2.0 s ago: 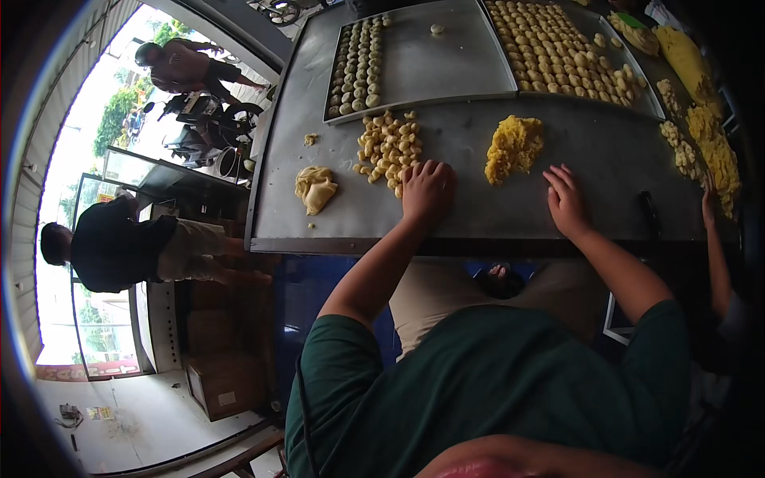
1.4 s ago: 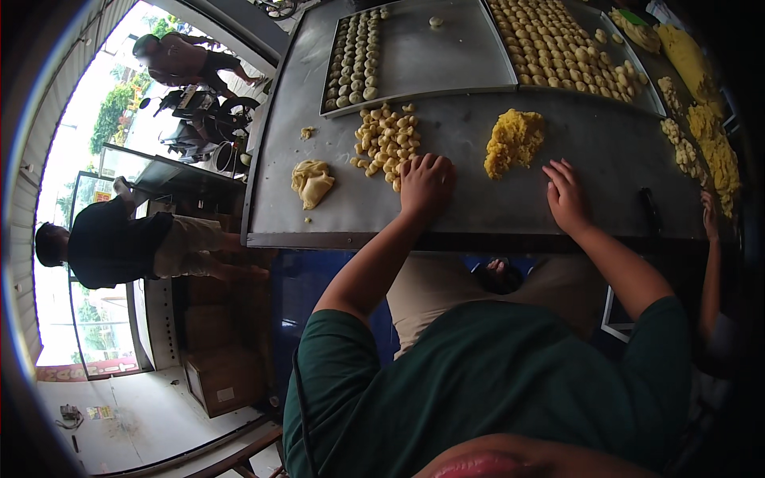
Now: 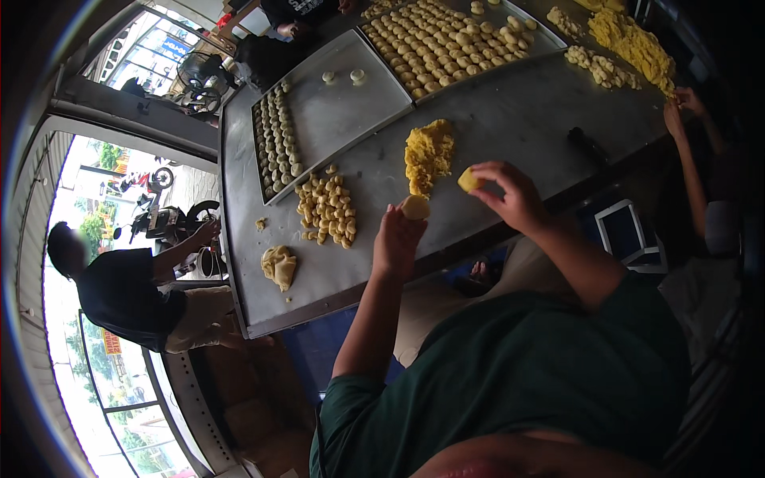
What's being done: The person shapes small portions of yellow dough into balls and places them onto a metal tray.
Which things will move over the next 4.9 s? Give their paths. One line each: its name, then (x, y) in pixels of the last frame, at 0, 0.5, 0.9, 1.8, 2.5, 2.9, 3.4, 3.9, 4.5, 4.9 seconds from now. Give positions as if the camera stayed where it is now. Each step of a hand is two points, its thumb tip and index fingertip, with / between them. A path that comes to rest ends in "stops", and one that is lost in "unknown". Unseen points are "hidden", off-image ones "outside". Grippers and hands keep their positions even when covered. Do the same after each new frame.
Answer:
pale dough wrapper shaped into a filled ball: (415, 207) (425, 232) (429, 227) (435, 219) hidden hidden hidden (419, 217) (489, 150) (480, 153)
small lump of yellow filling: (470, 180) (430, 230) hidden hidden hidden hidden hidden hidden hidden hidden
left hand: (388, 205)/(411, 199) (452, 242)/(439, 233) (457, 249)/(442, 220) (458, 240)/(437, 216) (451, 223)/(441, 212) (436, 203)/(431, 186) (400, 202)/(381, 174) (398, 197)/(380, 182) (388, 213)/(383, 196) (381, 241)/(374, 233)
right hand: (474, 196)/(473, 176) (441, 243)/(432, 228) (447, 238)/(437, 230) (443, 233)/(434, 224) (436, 219)/(435, 174) (435, 198)/(426, 209) (425, 212)/(417, 210) (428, 222)/(424, 212) (483, 155)/(483, 143) (478, 156)/(478, 151)

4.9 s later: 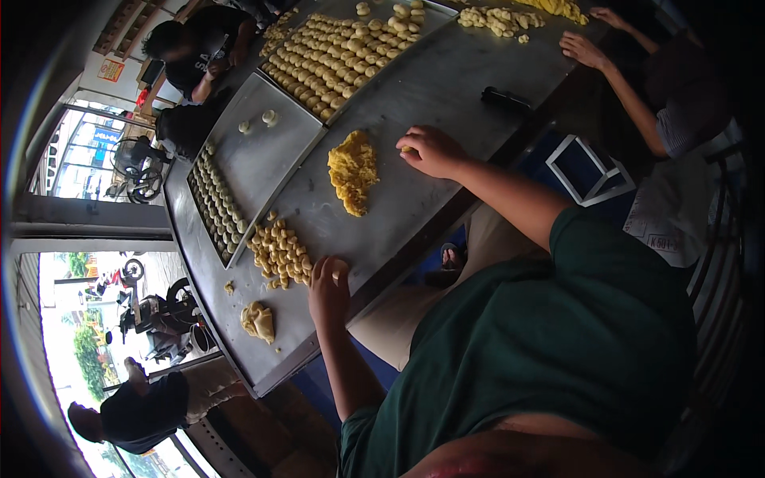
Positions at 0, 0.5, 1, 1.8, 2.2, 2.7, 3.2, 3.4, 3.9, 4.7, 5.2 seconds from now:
left hand: (340, 267)/(331, 261) (309, 250)/(301, 235) (308, 251)/(295, 244) (344, 240)/(339, 232) (356, 241)/(349, 236) (352, 238)/(342, 231) stops
right hand: (404, 154)/(403, 148) (405, 154)/(403, 150) (408, 153)/(405, 149) (408, 153)/(407, 149) (409, 154)/(407, 150) (371, 167)/(357, 160) (375, 167)/(378, 164) (390, 181)/(393, 178) (407, 196)/(399, 189) (392, 187)/(389, 180) (404, 175)/(399, 163)

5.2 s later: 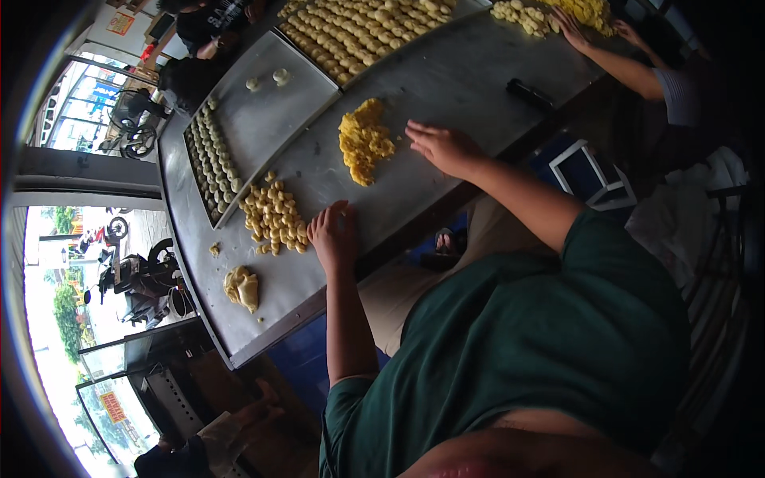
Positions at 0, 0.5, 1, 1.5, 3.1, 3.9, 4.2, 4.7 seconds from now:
left hand: (352, 210)/(345, 205) (350, 210)/(343, 204) (352, 208)/(342, 201) (349, 210)/(341, 205) (339, 216)/(335, 213) (332, 163)/(325, 170) (325, 179)/(323, 191) (330, 212)/(323, 211)
right hand: (415, 154)/(411, 142) (394, 147)/(387, 138) (421, 153)/(416, 148) (394, 140)/(381, 129) (418, 164)/(400, 157) (412, 146)/(411, 126) stops

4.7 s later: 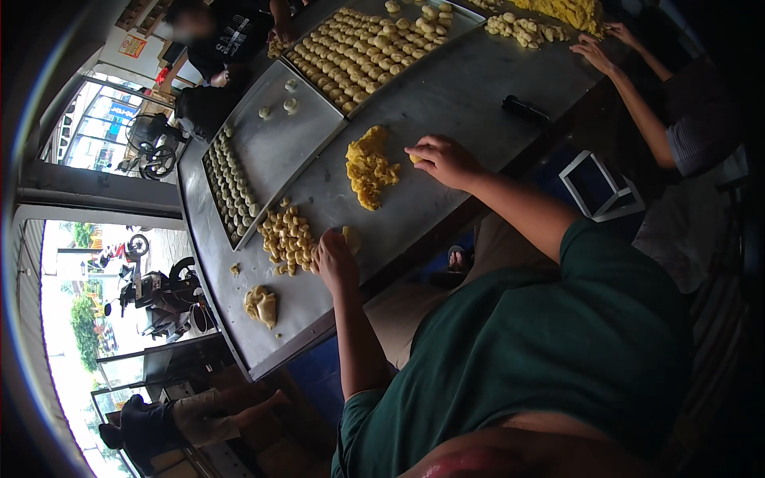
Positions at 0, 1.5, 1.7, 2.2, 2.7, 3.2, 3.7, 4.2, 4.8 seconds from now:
small lump of yellow filling: (416, 157) (424, 140) (424, 137) (426, 137) (423, 139) (426, 134) (424, 134) (423, 146) (422, 149)
left hand: (341, 237)/(334, 236) (306, 286)/(304, 285) (306, 286)/(304, 289) (306, 285)/(306, 290) (306, 286)/(305, 291) (308, 285)/(306, 289) (307, 285)/(309, 296) (298, 289)/(300, 294) (302, 288)/(306, 294)
right hand: (416, 168)/(407, 150) (423, 151)/(413, 135) (425, 148)/(413, 132) (426, 147)/(414, 131) (423, 148)/(412, 133) (425, 144)/(413, 129) (422, 144)/(413, 129) (419, 152)/(411, 139) (420, 153)/(414, 139)

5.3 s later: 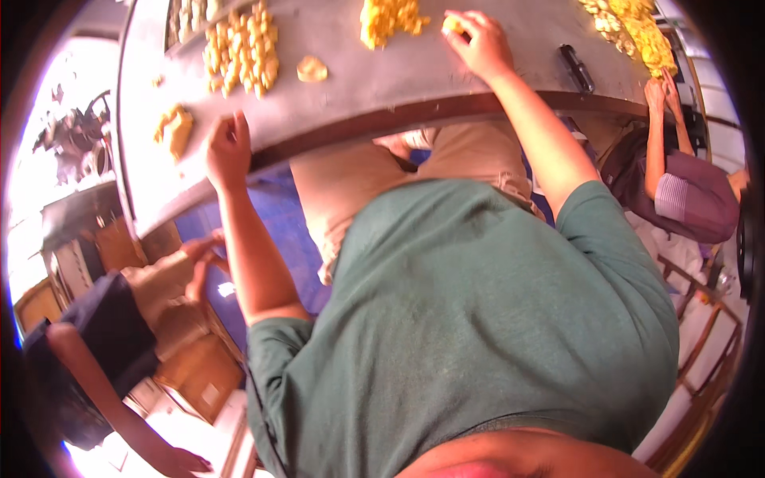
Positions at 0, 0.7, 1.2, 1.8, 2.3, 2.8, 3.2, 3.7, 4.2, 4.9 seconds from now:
left hand: (240, 115)/(236, 128) (296, 79)/(281, 74) (300, 77)/(287, 72) (301, 76)/(293, 69) (302, 78)/(293, 68) (304, 79)/(299, 69) (303, 81)/(295, 68) stops

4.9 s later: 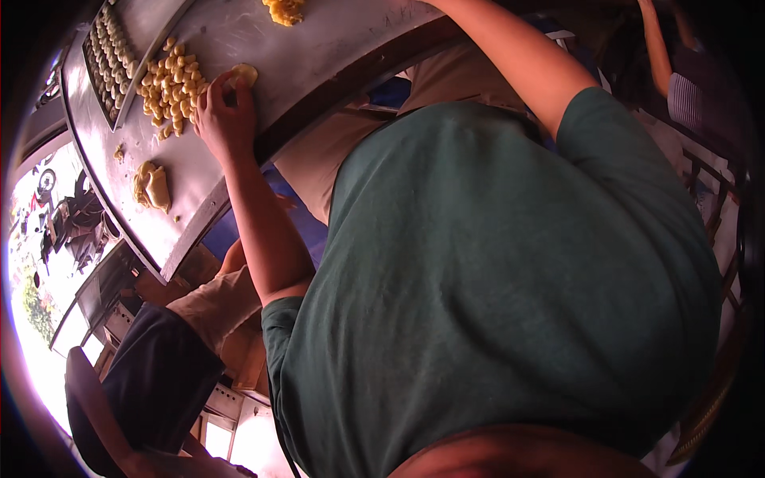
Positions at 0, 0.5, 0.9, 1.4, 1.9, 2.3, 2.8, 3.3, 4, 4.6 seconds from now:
small lump of yellow filling: hidden outside outside outside (279, 37) (291, 61) hidden hidden hidden hidden
flat pale dough wrapper: (244, 75) (244, 75) (244, 75) (249, 81) (279, 46) (280, 65) (276, 74) (271, 74) (262, 75) (251, 65)
left hand: (242, 80)/(230, 74) (241, 83)/(229, 78) (237, 76)/(227, 74) (238, 81)/(239, 81) (290, 66)/(284, 54) (324, 73)/(294, 54) (327, 81)/(293, 62) (323, 77)/(289, 57) (285, 45)/(273, 30) (224, 54)/(202, 35)
right hand: outside outside outside outside (302, 57)/(283, 41) (312, 72)/(293, 73) (313, 75)/(295, 73) (310, 78)/(295, 73) (285, 23)/(277, 34) (267, 59)/(258, 56)

